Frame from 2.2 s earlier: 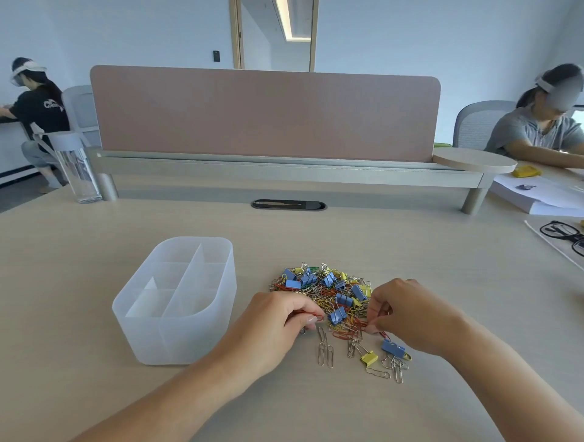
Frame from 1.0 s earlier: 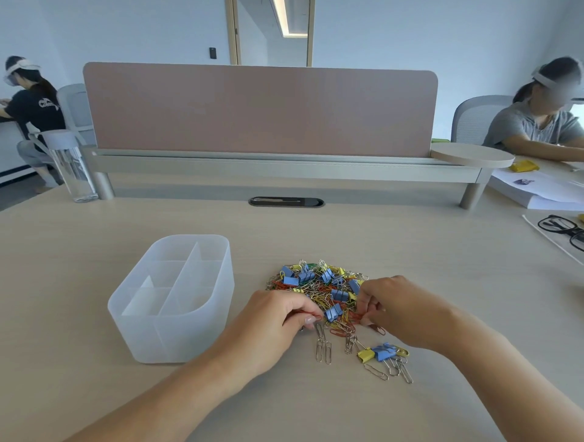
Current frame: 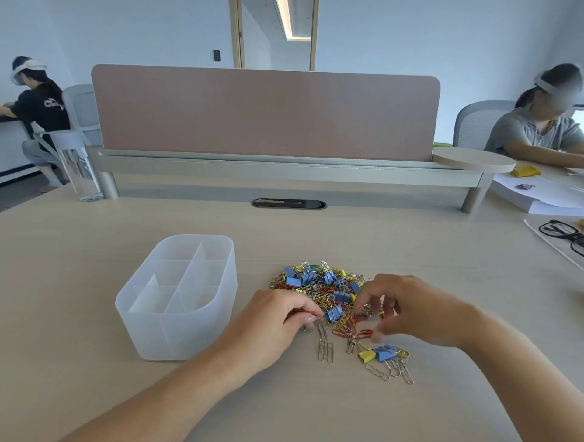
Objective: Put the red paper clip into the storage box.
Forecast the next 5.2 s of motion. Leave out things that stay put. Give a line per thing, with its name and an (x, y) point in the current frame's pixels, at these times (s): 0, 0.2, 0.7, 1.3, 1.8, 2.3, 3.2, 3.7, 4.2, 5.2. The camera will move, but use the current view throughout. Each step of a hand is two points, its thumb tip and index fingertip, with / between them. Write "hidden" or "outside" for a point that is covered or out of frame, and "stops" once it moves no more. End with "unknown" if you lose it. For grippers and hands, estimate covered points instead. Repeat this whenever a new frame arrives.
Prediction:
red paper clips: (360, 319) (358, 323) (363, 325) (363, 321) (361, 319) (337, 264) (142, 273) (143, 297) hidden hidden
red paper clips: hidden hidden hidden hidden (318, 316) (317, 277) (145, 293) (136, 302) hidden hidden
left hand: (311, 312)/(326, 312) (311, 311)/(326, 313) (312, 311)/(326, 311) (311, 310)/(325, 310) (311, 310)/(325, 308) (309, 272)/(322, 278) (136, 296)/(148, 289) (142, 306)/(135, 292) (177, 246)/(179, 227) (284, 322)/(285, 317)
right hand: (368, 336)/(354, 314) (363, 335)/(353, 320) (366, 329)/(362, 318) (370, 323)/(370, 322) (365, 314)/(365, 313) (344, 265)/(343, 266) (143, 282)/(139, 282) (142, 304)/(142, 301) (185, 268)/(181, 260) (324, 327)/(315, 321)

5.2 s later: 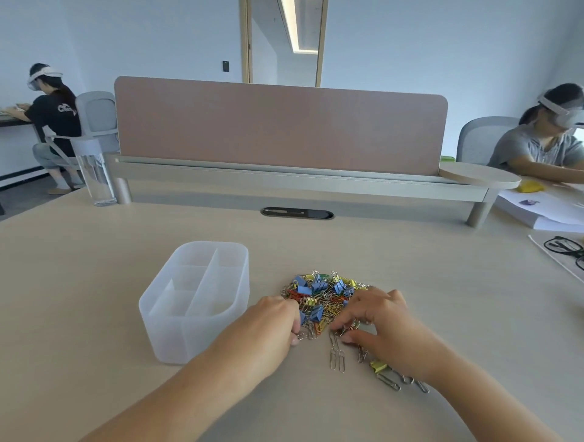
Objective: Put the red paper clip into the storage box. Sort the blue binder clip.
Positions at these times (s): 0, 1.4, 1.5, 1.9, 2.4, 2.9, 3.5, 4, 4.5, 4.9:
silver paper clips: (306, 334) (317, 344) (317, 346) (319, 347) (309, 317) (193, 269) hidden hidden hidden hidden
silver paper clip: (333, 360) (333, 360) (334, 362) (336, 351) (332, 303) (216, 240) hidden hidden hidden hidden
left hand: (296, 330)/(298, 325) (313, 337)/(311, 338) (313, 337)/(311, 338) (315, 334)/(312, 337) (309, 302)/(307, 308) (186, 268)/(183, 268) (169, 266)/(168, 275) (258, 232)/(264, 207) (311, 290)/(303, 277) (313, 306)/(307, 312)
right hand: (336, 336)/(328, 329) (332, 360)/(330, 352) (333, 357)/(333, 352) (339, 345)/(339, 346) (335, 298)/(337, 304) (210, 236)/(212, 239) (177, 267)/(176, 267) (264, 223)/(261, 216) (342, 302)/(338, 289) (336, 321)/(337, 305)

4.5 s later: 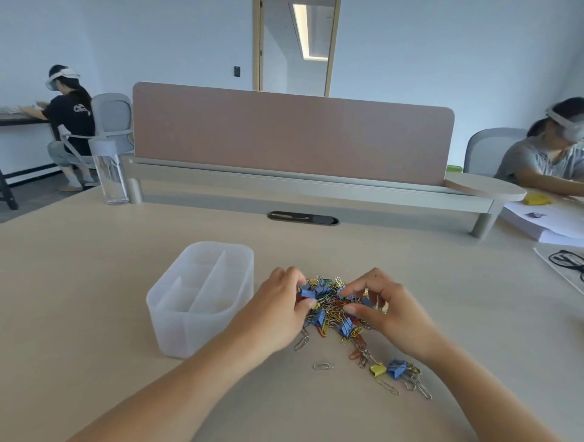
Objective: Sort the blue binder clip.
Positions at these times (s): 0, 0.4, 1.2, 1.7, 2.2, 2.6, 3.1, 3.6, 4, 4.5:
bunch of blue binder clips: hidden hidden (371, 293) (396, 276) (400, 277) (418, 278) (460, 294) (448, 299) stops
blue binder clips: (347, 326) (347, 326) (347, 326) (347, 326) (343, 334) (350, 300) (418, 296) (439, 312) (438, 312) hidden
left hand: (315, 293)/(308, 281) (317, 309)/(311, 315) (322, 291)/(316, 303) (321, 289)/(334, 287) (349, 309)/(342, 314) (345, 275)/(342, 285) (420, 275)/(414, 285) (428, 277)/(441, 283) (386, 260)/(407, 260) (307, 275)/(319, 263)
right hand: (345, 307)/(342, 294) (338, 325)/(339, 309) (381, 285)/(370, 282) (391, 280)/(389, 267) (396, 285)/(394, 270) (409, 292)/(400, 271) (474, 292)/(461, 284) (458, 291)/(451, 290) (436, 287)/(429, 287) (373, 299)/(368, 288)

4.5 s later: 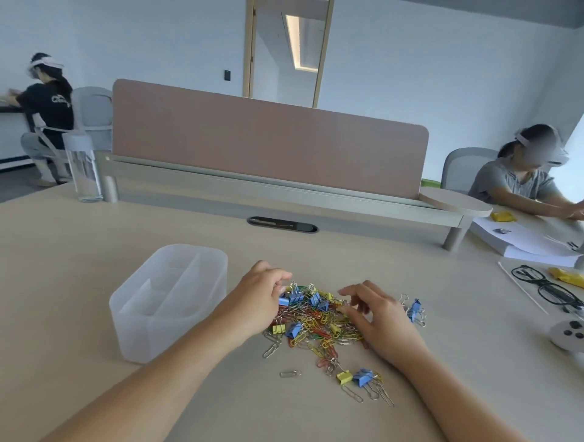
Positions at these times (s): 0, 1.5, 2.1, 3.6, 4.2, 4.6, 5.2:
pair of blue binder clips: (318, 301) (326, 296) (329, 290) (333, 279) (338, 284) (433, 296) (433, 320)
pair of blue binder clips: (290, 299) (298, 300) (303, 306) (321, 280) (316, 279) (381, 281) (402, 307)
left hand: (279, 280)/(292, 269) (296, 293)/(301, 283) (307, 288)/(308, 292) (307, 289)/(310, 290) (308, 283)/(309, 282) (371, 276)/(372, 279) (404, 303)/(404, 294)
right hand: (342, 305)/(338, 295) (334, 295)/(329, 292) (338, 285)/(336, 288) (347, 285)/(343, 283) (349, 285)/(345, 283) (438, 288)/(435, 286) (438, 289)/(431, 293)

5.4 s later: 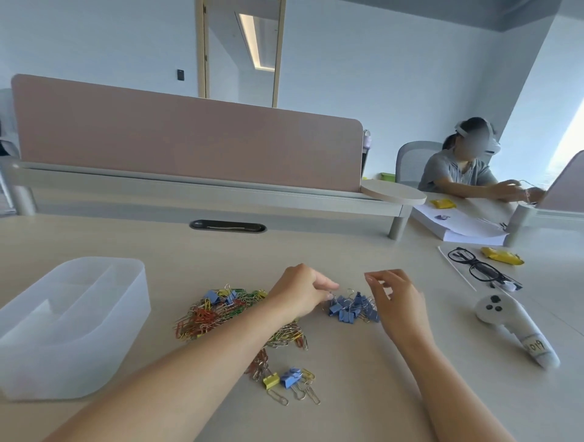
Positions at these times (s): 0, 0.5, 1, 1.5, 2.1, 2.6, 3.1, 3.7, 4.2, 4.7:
blue binder clip: (291, 377) (291, 377) (289, 361) (290, 332) (291, 326) hidden hidden hidden (287, 314) (381, 301)
blue binder clip: hidden hidden hidden hidden (232, 301) (232, 301) (236, 289) (250, 300) (261, 301) (355, 280)
blue binder clips: hidden hidden (228, 298) (236, 299) (218, 292) (211, 305) (203, 319) (213, 337) (221, 310) (317, 297)
left hand: (331, 292)/(337, 282) (240, 273)/(252, 268) (213, 287)/(224, 269) (238, 300)/(236, 303) (214, 282)/(232, 273) (210, 308)/(233, 312) (224, 325)/(229, 315) (237, 334)/(232, 335) (226, 308)/(223, 312) (318, 282)/(317, 282)
right hand: (370, 276)/(363, 277) (283, 361)/(282, 347) (276, 354)/(278, 354) (280, 322)/(287, 330) (282, 319)/(287, 321) (250, 293)/(249, 283) (243, 281)/(244, 284) (261, 293)/(262, 299) (275, 300)/(269, 303) (367, 277)/(364, 281)

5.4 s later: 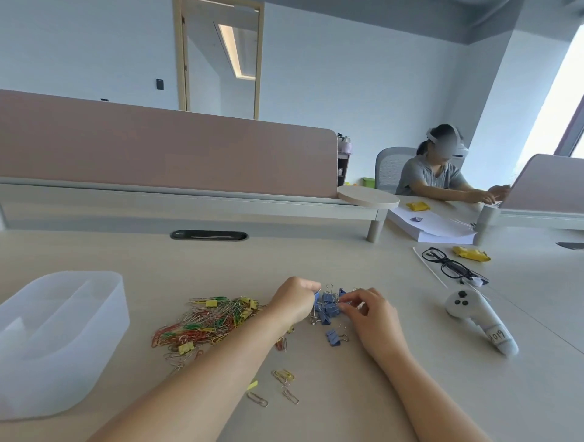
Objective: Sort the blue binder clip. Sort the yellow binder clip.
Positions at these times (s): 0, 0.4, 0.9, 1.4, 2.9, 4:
blue binder clips: (319, 308) (310, 317) hidden hidden hidden hidden
left hand: (300, 296)/(318, 283) (286, 287)/(307, 272) (212, 290)/(233, 280) (216, 303)/(232, 286) (224, 307)/(246, 295) (229, 294)/(223, 295)
right hand: (340, 304)/(339, 303) (321, 305)/(318, 303) (291, 314)/(282, 307) (270, 308)/(254, 291) (285, 307)/(273, 302) (268, 308)/(277, 313)

